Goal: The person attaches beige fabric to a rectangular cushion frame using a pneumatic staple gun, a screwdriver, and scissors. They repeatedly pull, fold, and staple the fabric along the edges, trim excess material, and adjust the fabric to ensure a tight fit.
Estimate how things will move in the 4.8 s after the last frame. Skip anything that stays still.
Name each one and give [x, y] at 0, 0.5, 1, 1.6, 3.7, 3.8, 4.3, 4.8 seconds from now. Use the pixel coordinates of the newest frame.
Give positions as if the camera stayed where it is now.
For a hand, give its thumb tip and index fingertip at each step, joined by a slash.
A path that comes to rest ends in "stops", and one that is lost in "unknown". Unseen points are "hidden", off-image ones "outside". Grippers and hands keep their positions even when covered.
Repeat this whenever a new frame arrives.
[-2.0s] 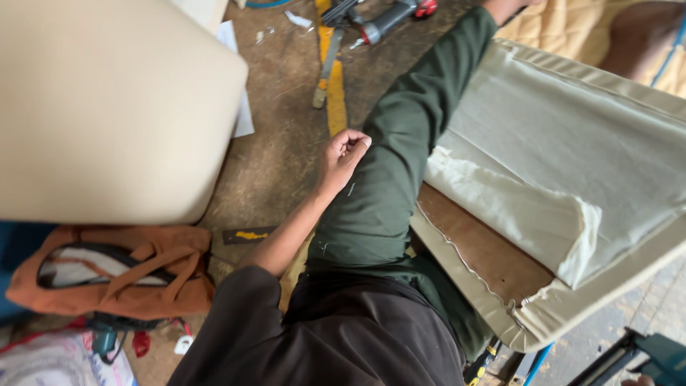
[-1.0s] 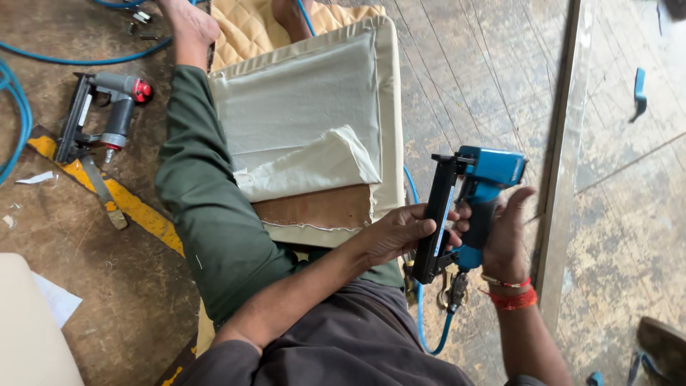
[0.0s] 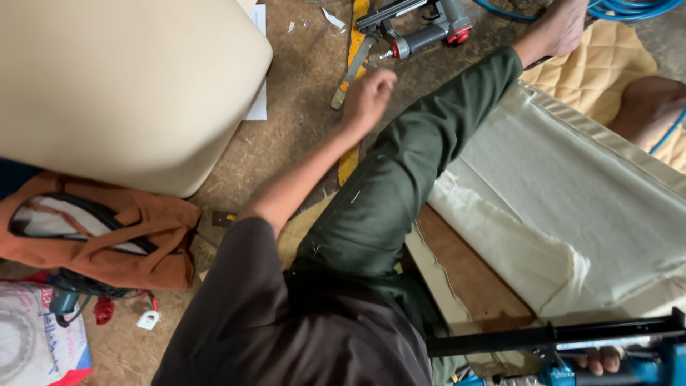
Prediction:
blue pneumatic staple gun: [600, 354] [611, 342] [622, 330] [615, 329] [632, 354] [609, 363] outside outside
grey and red staple gun: [420, 26] [409, 25] [404, 18] [306, 44] [359, 62] stops
strip of staples: hidden hidden hidden hidden outside [526, 29] [594, 364] outside
left hand: [390, 82]/[394, 76] [407, 53]/[399, 23] [407, 47]/[403, 22] [325, 61]/[315, 60] outside outside [605, 373]/[620, 375] outside

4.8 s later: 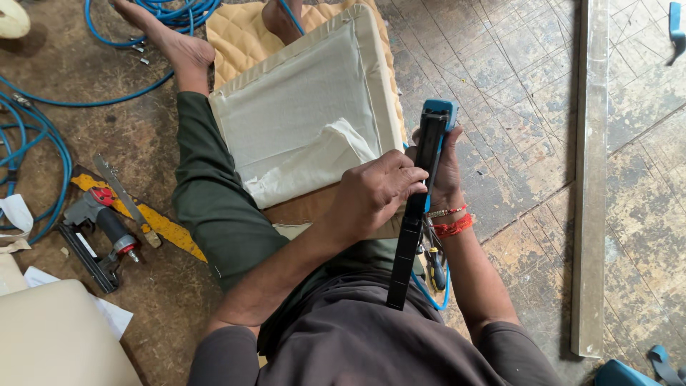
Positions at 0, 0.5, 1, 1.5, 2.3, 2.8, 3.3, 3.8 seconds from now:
blue pneumatic staple gun: [429, 161] [434, 163] [432, 162] [420, 166] [419, 166] [450, 177] [438, 174] [425, 179]
strip of staples: [420, 184] [420, 213] [418, 211] [407, 214] [408, 213] [418, 217] [428, 220] [418, 219]
strip of staples: hidden hidden hidden hidden hidden hidden [285, 207] [421, 199]
left hand: [420, 191]/[424, 175] [358, 148]/[361, 133] [367, 167]/[373, 151] [415, 171]/[414, 167] [436, 169]/[427, 151] [258, 202]/[250, 201] [291, 209]/[289, 198] [431, 169]/[448, 150]
right hand: [462, 131]/[420, 135] [466, 131]/[425, 143] [463, 129]/[419, 143] [455, 133]/[413, 140] [453, 133]/[412, 136] [449, 171]/[443, 170] [460, 150]/[427, 161] [454, 140]/[413, 133]

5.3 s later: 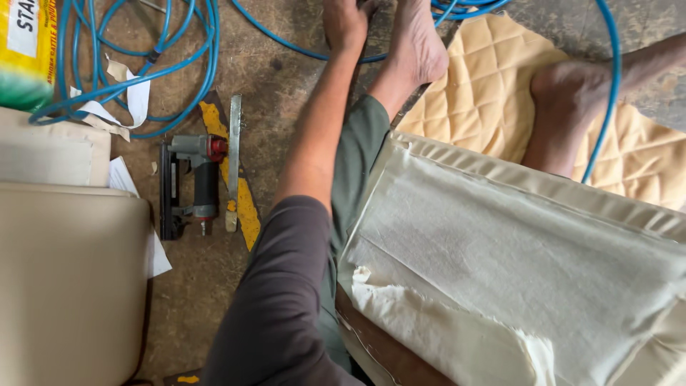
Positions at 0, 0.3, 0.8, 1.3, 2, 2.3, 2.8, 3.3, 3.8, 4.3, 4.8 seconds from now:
strip of staples: hidden hidden hidden [376, 349] [376, 349] [376, 349] [376, 349] [376, 349] [382, 354] outside hidden
left hand: outside [360, 44]/[348, 19] outside outside [410, 360]/[426, 362] [402, 334]/[413, 318] [407, 357]/[414, 355] [393, 349]/[393, 343] [396, 364]/[408, 355] outside outside
right hand: [615, 353]/[593, 339] [609, 347]/[582, 331] outside outside outside outside outside outside outside outside outside

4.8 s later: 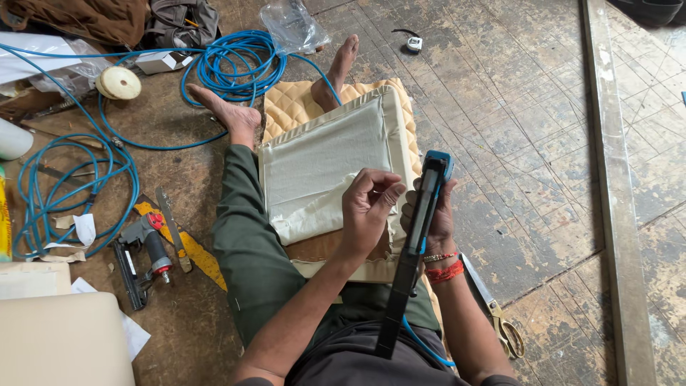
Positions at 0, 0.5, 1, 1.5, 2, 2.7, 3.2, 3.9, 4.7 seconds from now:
blue pneumatic staple gun: [427, 204] [420, 208] [419, 207] [422, 205] [428, 191] [389, 223] [388, 227] [450, 249] [432, 229]
left hand: [404, 189]/[398, 181] [416, 187]/[408, 186] [420, 179]/[408, 184] [388, 202]/[385, 198] [382, 353]/[376, 307] [397, 320]/[381, 228] [393, 308]/[393, 227] [357, 217]/[351, 221] [390, 249]/[391, 246]
right hand: [458, 182]/[420, 189] [451, 185]/[409, 177] [449, 185]/[411, 177] [449, 186]/[414, 192] [456, 175]/[422, 181] [417, 198]/[389, 216] [436, 216]/[412, 229] [460, 263]/[473, 259] [440, 256]/[445, 248]

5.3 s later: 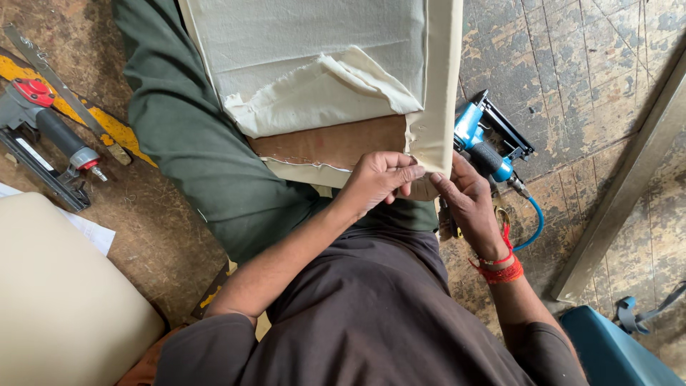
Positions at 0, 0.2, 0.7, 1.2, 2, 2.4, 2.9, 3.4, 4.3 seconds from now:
blue pneumatic staple gun: [489, 139] [489, 139] [489, 139] [489, 139] [489, 139] [489, 139] [479, 135] [546, 169] [470, 200]
left hand: [420, 169]/[422, 178] [416, 172]/[409, 168] [418, 181]/[397, 181] [411, 180]/[394, 182] [402, 171]/[387, 177] [405, 176]/[390, 177] [400, 177]/[386, 176] [397, 176]/[381, 175] [404, 175]/[395, 171]
right hand: [436, 176]/[433, 149] [434, 175]/[428, 151] [445, 174]/[425, 160] [418, 116]/[407, 105] [416, 165]/[438, 128] [417, 173]/[418, 153] [460, 155]/[478, 127] [529, 189]/[542, 165] [486, 220]/[474, 180]

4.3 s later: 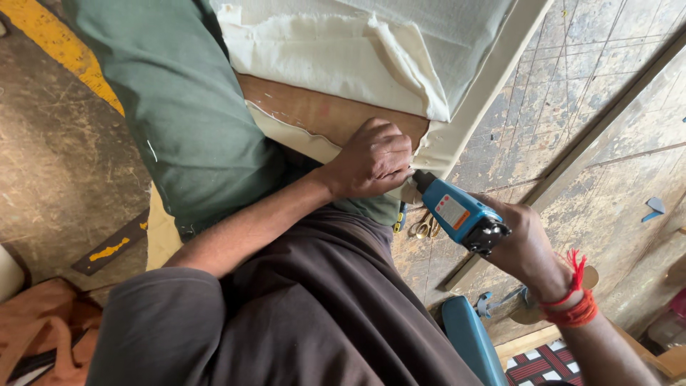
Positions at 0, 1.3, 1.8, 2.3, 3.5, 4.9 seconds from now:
blue pneumatic staple gun: [459, 214] [505, 142] [500, 134] stops
dark metal pincers: hidden [450, 206] hidden hidden [479, 299] [453, 180]
left hand: [408, 172]/[401, 166] [426, 171]/[410, 165] [416, 160]/[413, 163] [408, 156]/[408, 161] [484, 252]/[502, 252] [412, 175]/[410, 164]
right hand: [466, 236]/[466, 196] [484, 150]/[512, 123] [446, 174]/[464, 136] [447, 177]/[454, 170] [462, 271]/[448, 254] [428, 206]/[478, 129]

